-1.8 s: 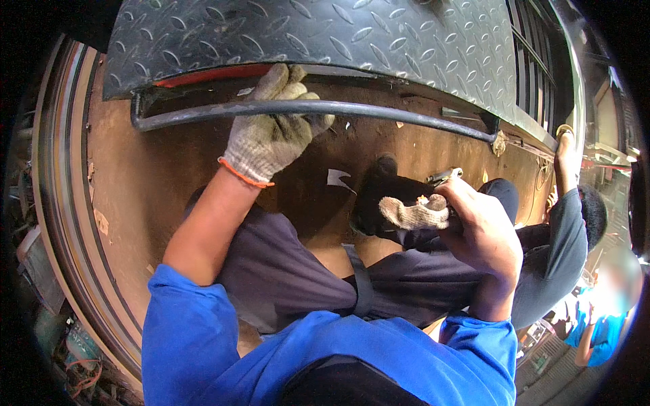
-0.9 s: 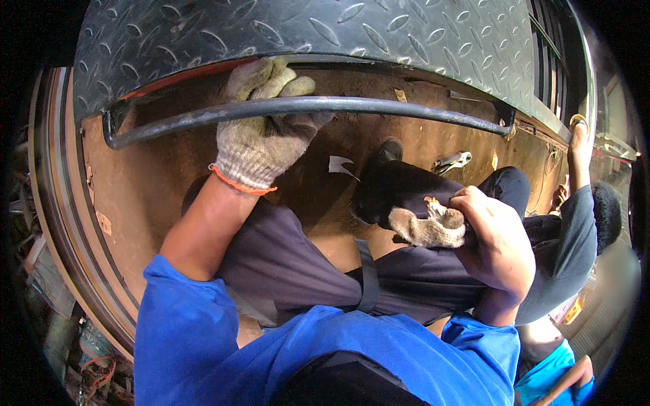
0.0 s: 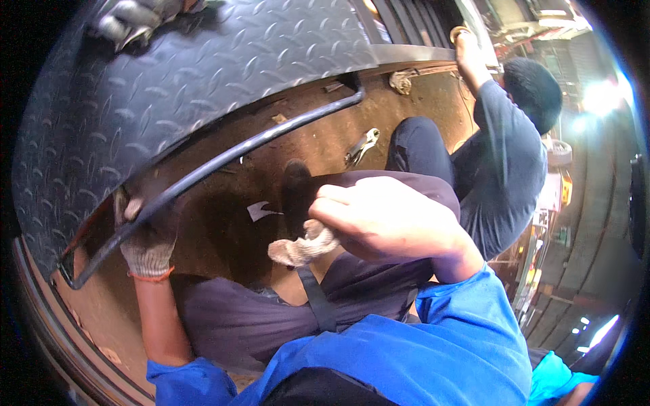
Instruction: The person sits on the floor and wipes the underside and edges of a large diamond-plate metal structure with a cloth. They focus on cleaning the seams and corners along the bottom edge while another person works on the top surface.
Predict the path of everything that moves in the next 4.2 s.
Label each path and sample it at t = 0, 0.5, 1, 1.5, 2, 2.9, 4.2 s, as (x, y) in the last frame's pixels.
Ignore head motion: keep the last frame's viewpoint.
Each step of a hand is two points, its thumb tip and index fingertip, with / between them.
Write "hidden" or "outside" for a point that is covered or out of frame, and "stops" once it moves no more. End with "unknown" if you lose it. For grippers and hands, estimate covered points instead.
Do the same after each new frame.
dirty knit work glove used as a cloth: (303, 247) (304, 246) (322, 246) (327, 250) (327, 247) (324, 251) (292, 323)
left hand: (112, 194)/(132, 176) (129, 193)/(143, 186) (122, 193)/(131, 203) (105, 201)/(144, 164) (132, 179)/(145, 158) (129, 185)/(143, 204) (117, 184)/(143, 185)
right hand: (341, 237)/(324, 217) (344, 232)/(328, 214) (358, 232)/(330, 215) (363, 237)/(337, 220) (362, 236)/(335, 217) (358, 236)/(332, 221) (335, 300)/(291, 285)

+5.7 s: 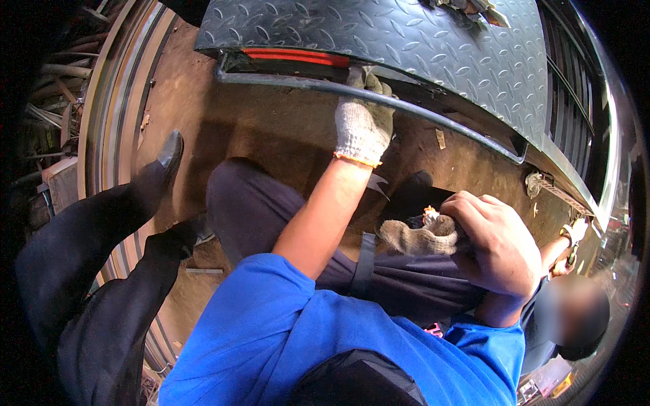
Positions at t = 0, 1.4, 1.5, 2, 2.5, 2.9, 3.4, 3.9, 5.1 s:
dirty knit work glove used as a cloth: (418, 236) (396, 232) (402, 210) (415, 195) (426, 214) (432, 214) (438, 221) (433, 228) (431, 214)
left hand: (351, 70)/(361, 71) (365, 112)/(379, 109) (369, 114)/(387, 114) (424, 160)/(436, 147) (344, 86)/(364, 92) (329, 69)/(353, 69) (355, 75)/(362, 88) (409, 134)/(406, 132) (339, 82)/(363, 90)
right hand: (458, 247)/(446, 214) (436, 240)/(424, 204) (429, 235)/(429, 195) (436, 179)/(445, 177) (441, 195)/(444, 183) (444, 196)/(448, 178) (451, 204)/(452, 178) (446, 211)/(447, 186) (447, 187)/(446, 183)

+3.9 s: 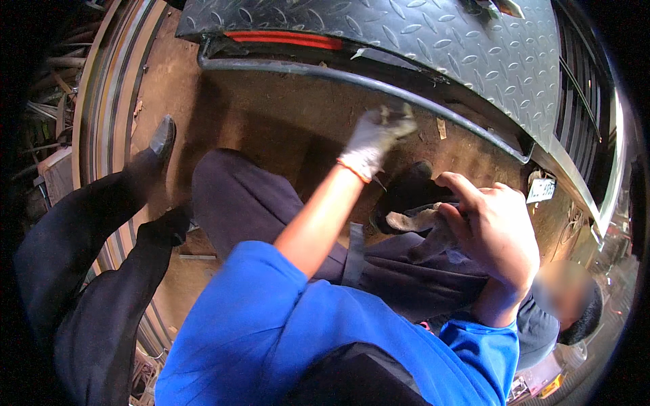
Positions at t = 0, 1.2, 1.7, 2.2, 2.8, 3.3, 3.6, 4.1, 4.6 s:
dirty knit work glove used as a cloth: (428, 227) (426, 212) (427, 213) (428, 220) (421, 219) (421, 224) (425, 224) (427, 223) (422, 216)
left hand: (408, 123)/(404, 120) (332, 66)/(358, 74) (343, 53)/(355, 71) (374, 84)/(378, 108) (381, 114)/(379, 104) (341, 47)/(368, 58) (357, 51)/(362, 69) (361, 53)/(366, 71) (356, 71)/(366, 75)
right hand: (443, 210)/(445, 183) (445, 184)/(444, 179) (443, 193)/(444, 176) (446, 199)/(450, 184) (434, 198)/(437, 181) (437, 207)/(440, 190) (439, 205)/(441, 189) (443, 207)/(442, 190) (440, 200)/(437, 180)

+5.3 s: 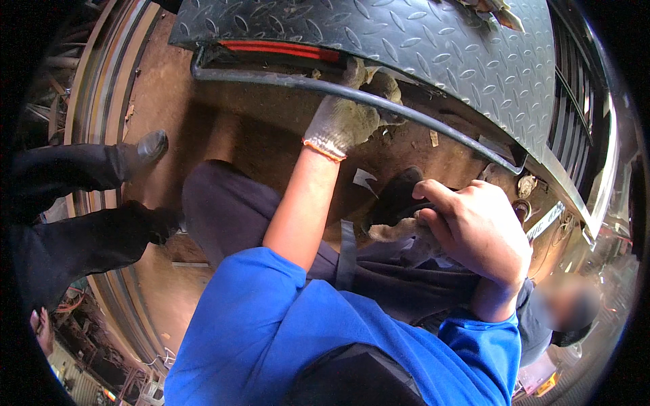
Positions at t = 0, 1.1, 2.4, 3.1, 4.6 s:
dirty knit work glove used as a cloth: (412, 235) (408, 236) (393, 241) (388, 235) (377, 259)
scrap of whitish masking tape: (374, 73) (372, 77) (374, 85) hidden (391, 150)
left hand: (345, 63)/(370, 76) (337, 67)/(383, 72) (353, 80)/(370, 73) (355, 83)/(371, 80) (384, 143)/(389, 136)
right hand: (430, 218)/(428, 198) (430, 218)/(428, 199) (424, 222)/(428, 208) (412, 219)/(413, 202) (400, 239)/(407, 224)

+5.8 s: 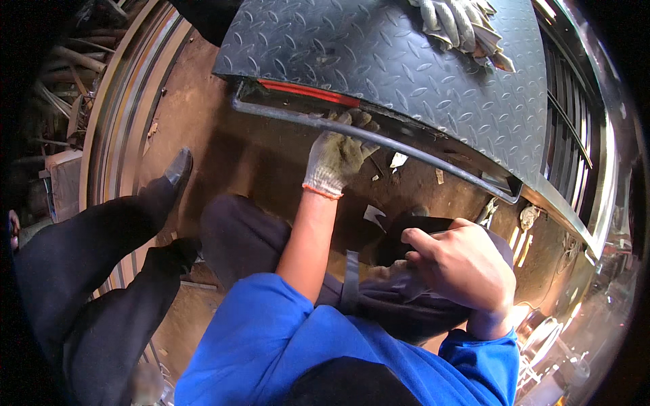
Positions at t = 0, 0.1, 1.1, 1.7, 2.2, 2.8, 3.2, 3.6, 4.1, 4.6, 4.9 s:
dirty knit work glove used as a cloth: (398, 276) (398, 276) (400, 270) (356, 218) (346, 239) (345, 235) (360, 240) (357, 235) (363, 236) stops
left hand: (333, 119)/(349, 115) (338, 118)/(352, 114) (337, 111)/(347, 108) (379, 199)/(373, 210) (372, 240)/(362, 228) (368, 234)/(364, 223) (379, 243)/(382, 236) (368, 246)/(385, 232) (378, 231)/(389, 218) (377, 232)/(383, 221) (378, 234)/(382, 223)
right hand: (415, 261)/(418, 246) (417, 260)/(421, 246) (420, 250)/(428, 238) (377, 162)/(374, 147) (288, 134)/(306, 75) (290, 137)/(300, 86) (281, 128)/(297, 76) (280, 129)/(291, 87) (270, 133)/(281, 78) stops

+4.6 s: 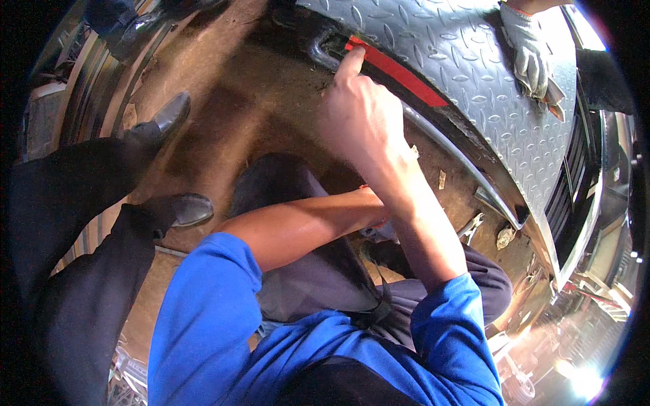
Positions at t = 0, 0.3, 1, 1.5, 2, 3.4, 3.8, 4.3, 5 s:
dirty knit work glove used as a cloth: (378, 233) (379, 234) (377, 233) (370, 230) (429, 197) (407, 213) (344, 237) (330, 274) (348, 289)
left hand: (393, 233)/(396, 222) (394, 235)/(394, 224) (397, 234)/(392, 225) (395, 229)/(386, 220) (444, 174)/(433, 175) (433, 198)/(394, 141) (357, 273)/(334, 247) (337, 322)/(310, 271) (343, 330)/(339, 291)
right hand: (323, 98)/(362, 49) (325, 103)/(361, 48) (320, 104)/(355, 59) (340, 103)/(366, 68) (449, 186)/(459, 168) (413, 168)/(409, 149) (427, 171)/(448, 114) (424, 148)/(446, 107) (423, 150)/(449, 106)

